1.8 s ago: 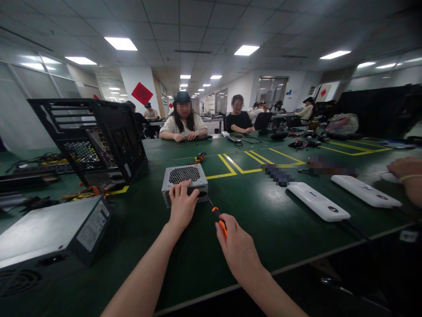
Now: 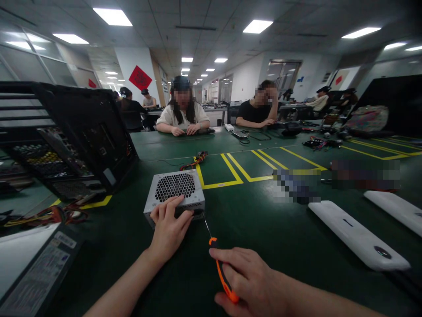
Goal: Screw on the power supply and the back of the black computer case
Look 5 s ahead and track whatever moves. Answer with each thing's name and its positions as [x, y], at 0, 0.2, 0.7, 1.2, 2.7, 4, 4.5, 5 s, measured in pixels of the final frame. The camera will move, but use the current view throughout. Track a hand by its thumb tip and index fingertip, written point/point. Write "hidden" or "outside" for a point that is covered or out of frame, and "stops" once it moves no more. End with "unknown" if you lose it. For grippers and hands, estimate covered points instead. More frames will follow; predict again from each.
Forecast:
orange and black screwdriver: [218, 255] [216, 254] [221, 261] [221, 263] [219, 266] [215, 254] [217, 258] [214, 261]
left hand: [189, 216]/[192, 213] [188, 217]/[193, 212] [187, 219]/[193, 214] [187, 219]/[192, 215] [190, 221]/[195, 217] [187, 222]/[194, 203] stops
right hand: [222, 302]/[219, 279] [222, 298]/[214, 273] [219, 269]/[217, 255] [218, 270]/[223, 260] [214, 255]/[212, 258] [224, 285]/[217, 279] [224, 284]/[212, 265] [226, 292]/[208, 279]

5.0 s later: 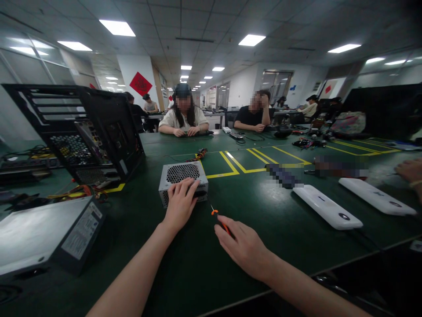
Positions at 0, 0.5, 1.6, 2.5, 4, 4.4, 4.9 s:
orange and black screwdriver: [218, 217] [218, 218] [218, 217] [216, 217] [210, 220] [204, 221] [205, 218]
right hand: [226, 236]/[214, 229] [223, 237]/[214, 228] [221, 234]/[215, 227] [221, 236]/[213, 229] [216, 241]/[211, 237] [209, 239]/[205, 235] [207, 235]/[204, 231]

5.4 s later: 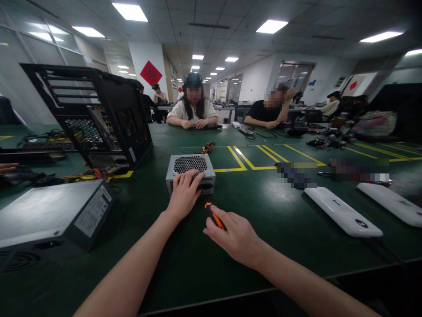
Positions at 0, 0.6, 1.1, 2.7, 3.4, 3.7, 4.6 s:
orange and black screwdriver: [213, 213] [220, 209] [223, 170] [160, 184] [127, 132] [133, 131] hidden
gray power supply with honeycomb grille: [191, 173] [191, 173] [191, 173] [41, 187] stops
black computer case: [99, 119] [99, 119] [99, 119] [99, 119] [105, 114] [106, 117] [146, 112]
left hand: [198, 189]/[204, 174] [199, 188]/[204, 174] [170, 171]/[161, 165] [96, 216]/[105, 199] [61, 120]/[53, 117] [87, 127]/[85, 124] [138, 122]/[137, 122]
right hand: [211, 232]/[206, 223] [225, 218]/[222, 212] [225, 172]/[223, 174] [156, 189]/[160, 188] [120, 139]/[128, 135] [129, 138]/[133, 134] unknown

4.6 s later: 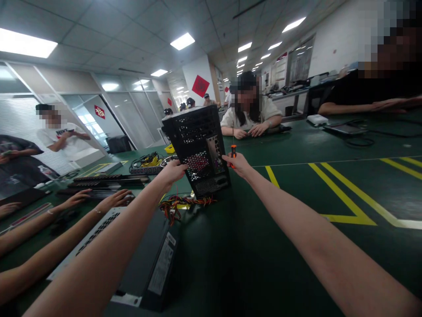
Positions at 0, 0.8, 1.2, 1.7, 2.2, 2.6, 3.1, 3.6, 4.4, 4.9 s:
orange and black screwdriver: hidden [348, 176] outside outside outside outside hidden outside [395, 306] [419, 316]
black computer case: [199, 152] [276, 163] [384, 221] [368, 214] [362, 205] [360, 224] [360, 224] [359, 229] [350, 219] [351, 217]
left hand: [192, 166]/[191, 164] [239, 187]/[236, 171] [262, 258]/[260, 227] [201, 220]/[203, 214] [232, 271]/[241, 262] outside outside/[303, 303] [314, 292]/[264, 238] [340, 295]/[262, 259] [343, 297]/[262, 258]

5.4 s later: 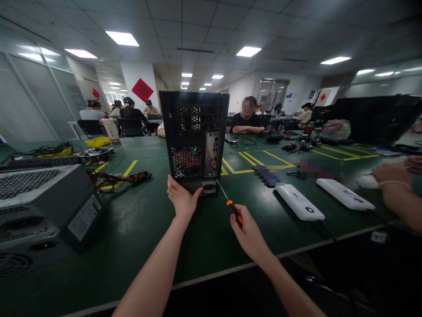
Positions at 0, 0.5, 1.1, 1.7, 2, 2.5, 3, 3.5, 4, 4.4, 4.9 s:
orange and black screwdriver: [232, 207] [235, 225] [234, 224] [229, 219] [223, 219] [223, 220] [223, 219] [224, 220] [222, 220] [222, 224] [219, 223]
small screw: hidden hidden hidden [205, 191] [201, 187] [201, 190] [201, 188] [201, 189] [202, 192] [203, 197] [204, 200]
left hand: [200, 187]/[170, 176] [205, 201]/[209, 201] [207, 207]/[208, 205] [203, 192]/[204, 190] [199, 188]/[201, 186] [201, 188]/[203, 187] [201, 188]/[204, 189] [202, 188]/[204, 190] [203, 188]/[205, 193] stops
right hand: [234, 217]/[232, 208] [238, 229]/[233, 224] [237, 229]/[233, 223] [231, 224]/[230, 218] [225, 225]/[224, 217] [225, 227]/[224, 218] [225, 227]/[225, 218] [225, 228]/[225, 219] [223, 229]/[222, 221] [223, 229]/[221, 226] [221, 231]/[219, 223]

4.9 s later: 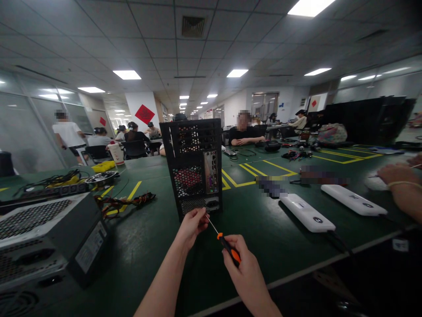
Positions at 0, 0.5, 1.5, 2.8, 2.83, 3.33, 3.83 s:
orange and black screwdriver: [224, 242] [226, 242] [230, 236] [237, 228] stops
small screw: [208, 217] [206, 210] [212, 208] hidden hidden hidden hidden
left hand: [206, 208]/[206, 213] [205, 208]/[206, 210] [205, 206]/[210, 211] [213, 210]/[216, 206] stops
right hand: [227, 250]/[224, 242] [227, 249]/[225, 240] [233, 243]/[230, 234] [239, 234]/[237, 227] stops

